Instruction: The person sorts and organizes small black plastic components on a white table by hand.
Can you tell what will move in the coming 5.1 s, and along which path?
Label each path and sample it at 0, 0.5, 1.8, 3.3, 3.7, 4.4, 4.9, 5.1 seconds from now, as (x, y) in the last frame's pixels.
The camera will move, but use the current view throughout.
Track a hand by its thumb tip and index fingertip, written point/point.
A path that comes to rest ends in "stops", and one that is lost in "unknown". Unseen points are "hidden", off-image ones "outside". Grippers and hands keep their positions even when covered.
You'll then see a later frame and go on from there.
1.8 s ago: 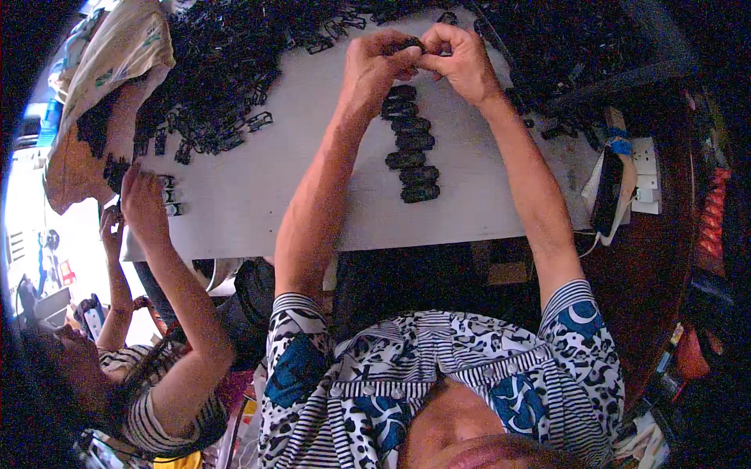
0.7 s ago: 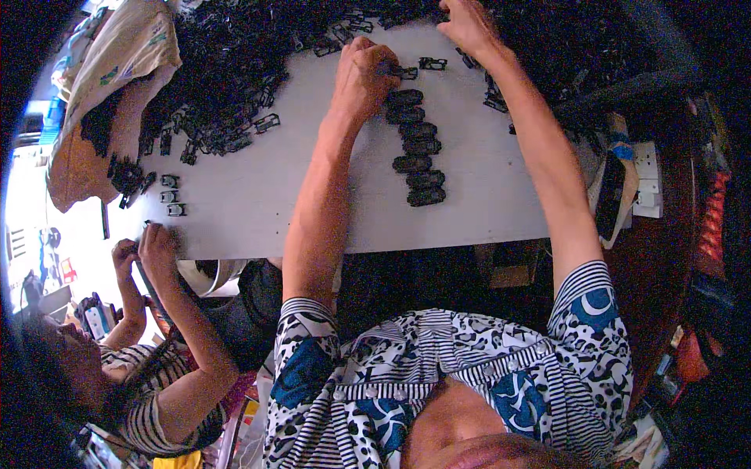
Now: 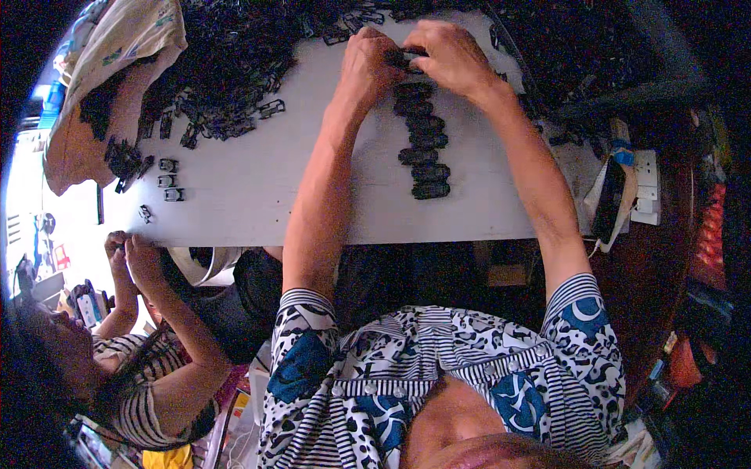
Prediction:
row of assembled black plastic clips: (422, 140) (422, 140) (422, 140) (422, 140) (424, 125) (349, 139) (297, 129) (290, 134)
black plastic clip frame: (440, 59) (440, 59) (440, 59) (403, 50) (407, 60) hidden hidden hidden
left hand: (397, 69)/(392, 51) (397, 71)/(396, 57) (424, 57)/(425, 41) (389, 55)/(387, 37) (414, 170)/(421, 140) (332, 180)/(342, 159) (264, 146)/(269, 121) (299, 146)/(270, 118)
right hand: (415, 60)/(410, 45) (416, 64)/(416, 58) (491, 31)/(492, 20) (417, 53)/(410, 40) (404, 64)/(387, 47) (346, 115)/(345, 80) (314, 86)/(324, 43) (347, 105)/(319, 73)

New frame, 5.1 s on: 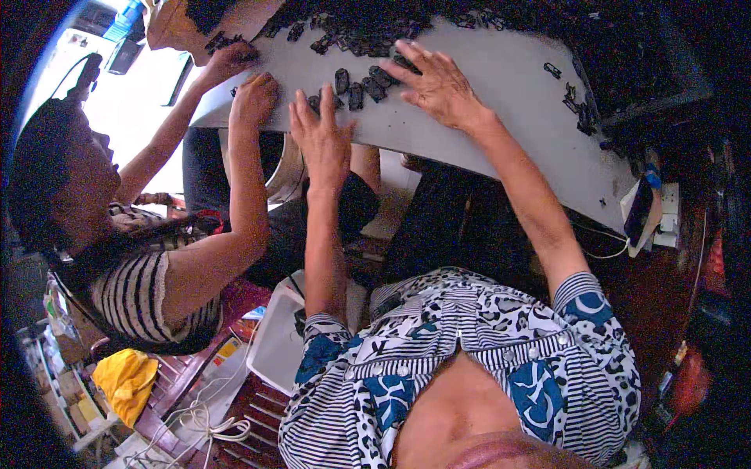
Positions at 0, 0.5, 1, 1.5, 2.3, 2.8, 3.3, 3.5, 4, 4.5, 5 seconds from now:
row of assembled black plastic clips: (359, 88) (339, 79) stops
left hand: (345, 122)/(331, 86) (332, 103)/(302, 80) (318, 84)/(285, 59) (448, 48)/(437, 17) (411, 96)/(423, 67) (463, 114)/(470, 86) (523, 72)/(532, 55) (554, 78)/(561, 64) (679, 155)/(679, 137) (652, 154)/(651, 144) (624, 185)/(634, 174)
right hand: (400, 97)/(385, 62) (336, 121)/(337, 78) (409, 77)/(407, 44) (438, 22)/(443, 5) (514, 78)/(511, 60) (505, 88)/(502, 75) (582, 57)/(603, 62) (552, 79)/(567, 75) (489, 142)/(500, 122) (473, 141)/(500, 116) (471, 144)/(486, 122)

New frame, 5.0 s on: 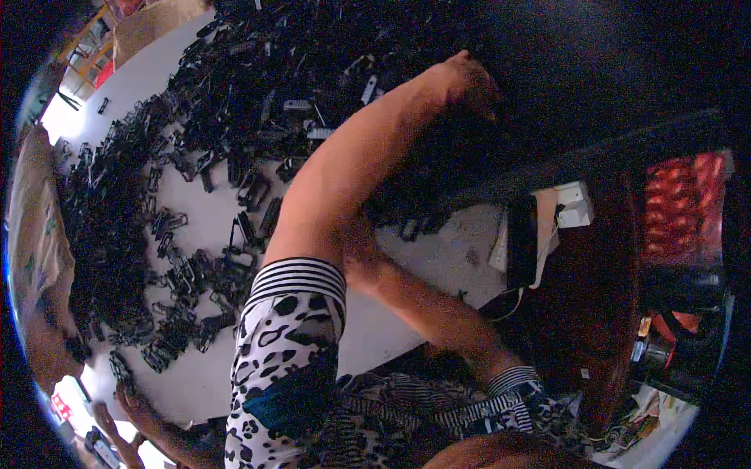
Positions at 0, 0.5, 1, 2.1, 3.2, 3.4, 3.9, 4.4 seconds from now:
black plastic clip frame: hidden hidden (279, 329) (296, 314) (299, 328) (298, 338) (292, 366) (285, 408)
black plastic clip cover: hidden hidden hidden (338, 262) (305, 287) (301, 285) hidden hidden
left hand: (482, 123)/(487, 99) (401, 106)/(420, 90) (369, 113)/(371, 104) (293, 303)/(284, 292) (299, 298)/(284, 285) (300, 295)/(287, 281) (285, 318)/(273, 304) (325, 304)/(326, 289)
right hand: (302, 242)/(299, 205) (307, 272)/(297, 242) (324, 267)/(313, 257) (346, 265)/(339, 252) (321, 289)/(305, 276) (320, 287)/(305, 277) (332, 283)/(325, 271) (337, 288)/(330, 274)

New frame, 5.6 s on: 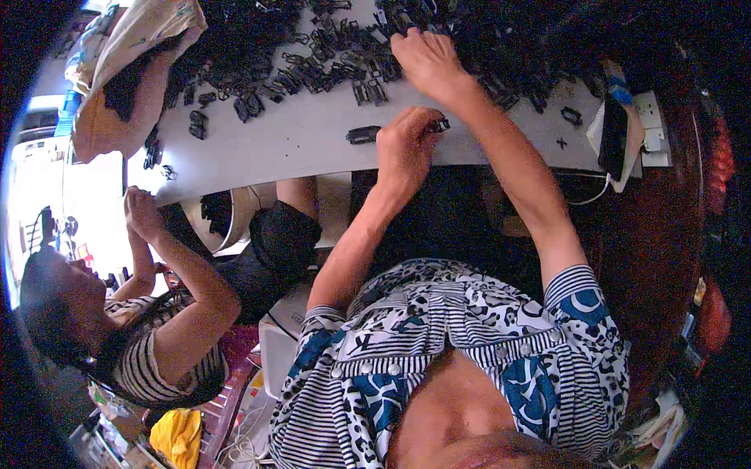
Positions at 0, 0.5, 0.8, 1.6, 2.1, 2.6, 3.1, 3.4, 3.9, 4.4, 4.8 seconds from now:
black plastic clip frame: (365, 135) (365, 135) (365, 135) (365, 135) (365, 135) (365, 135) (365, 135) (344, 141) (325, 139) (269, 128) (269, 128)
black plastic clip frame: (434, 125) (430, 132) (435, 133) (430, 133) (428, 130) (425, 133) (424, 135) (424, 133) (339, 134) (279, 116) (279, 116)
black plastic clip cover: hidden hidden hidden (465, 123) (443, 127) (430, 134) hidden hidden hidden hidden hidden
left hand: (434, 134)/(442, 118) (435, 143)/(435, 123) (430, 143)/(430, 121) (416, 145)/(417, 125) (417, 145)/(415, 125) (418, 147)/(416, 126) (416, 149)/(415, 128) (391, 154)/(389, 131) (340, 160)/(330, 125) (379, 140)/(389, 111) (407, 134)/(412, 115)
right hand: (407, 53)/(404, 46) (412, 58)/(412, 52) (416, 62)/(414, 60) (476, 131)/(475, 113) (451, 136)/(448, 111) (445, 145)/(435, 123) (445, 139)/(445, 135) (436, 145)/(432, 128) (354, 137)/(351, 134) (456, 112)/(456, 103) (440, 122)/(435, 106)

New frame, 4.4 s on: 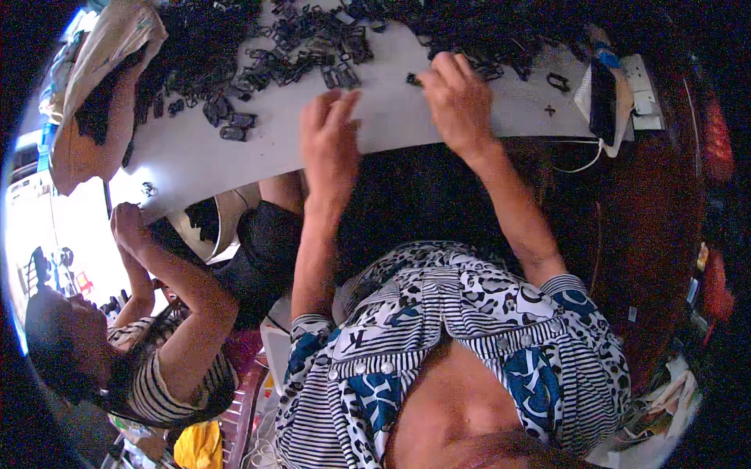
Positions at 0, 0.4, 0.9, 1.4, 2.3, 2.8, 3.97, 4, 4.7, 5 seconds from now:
black plastic clip frame: hidden (381, 107) (372, 110) (385, 116) (379, 118) (392, 124) stops
black plastic clip cover: hidden hidden (426, 84) (423, 87) (386, 116) hidden hidden hidden hidden hidden
black plastic clip cover: hidden hidden hidden hidden hidden hidden (411, 60) (411, 60) (395, 76) (391, 87)
left hand: (349, 125)/(355, 93) (378, 114)/(380, 94) (371, 119)/(363, 95) (370, 127)/(364, 106) (380, 130)/(375, 108) (383, 106)/(382, 86) (379, 106)/(376, 80) stops
right hand: (427, 85)/(426, 75) (411, 97)/(404, 81) (438, 92)/(439, 83) (444, 91)/(428, 74) (405, 121)/(401, 109) (493, 87)/(488, 65) (429, 66)/(429, 56) (428, 67)/(429, 56) (402, 86)/(402, 68) (403, 96)/(396, 76)

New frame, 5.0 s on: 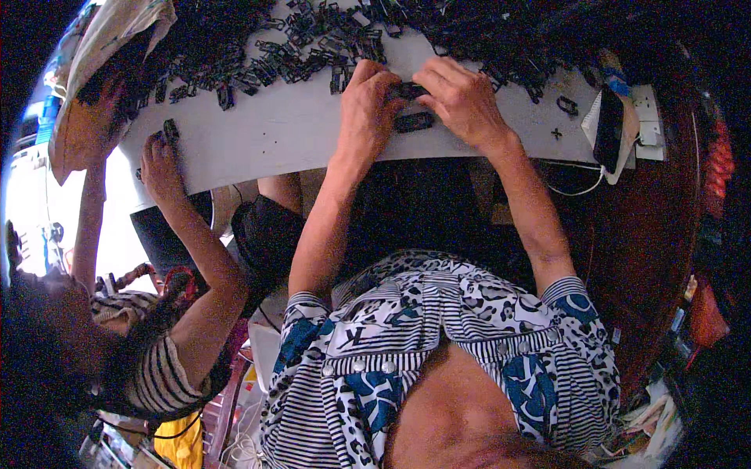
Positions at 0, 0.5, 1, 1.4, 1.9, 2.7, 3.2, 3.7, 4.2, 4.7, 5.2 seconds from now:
black plastic clip frame: (407, 90) (408, 94) (422, 106) stops
black plastic clip frame: hidden hidden hidden hidden (441, 70) (401, 86) (410, 84) (403, 83) (404, 83) (401, 84) (428, 96)
black plastic clip cover: hidden hidden hidden hidden hidden (472, 93) (436, 65) (423, 64) (421, 71) (406, 81) hidden
left hand: (398, 102)/(398, 80) (399, 106)/(402, 84) (394, 83)/(398, 66) (414, 86)/(430, 74) (435, 78)/(446, 66) (390, 90)/(399, 68) (400, 93)/(396, 75) (389, 95)/(385, 77) (394, 93)/(390, 76) (399, 91)/(395, 75) (372, 69)/(367, 57)
right hand: (422, 98)/(419, 77) (418, 100)/(419, 87) (431, 47)/(447, 30) (508, 97)/(511, 71) (496, 111)/(484, 85) (475, 105)/(473, 82) (444, 76)/(438, 57) (447, 61)/(417, 52) (429, 80)/(422, 59) (420, 86)/(416, 75) (401, 51)/(395, 37)

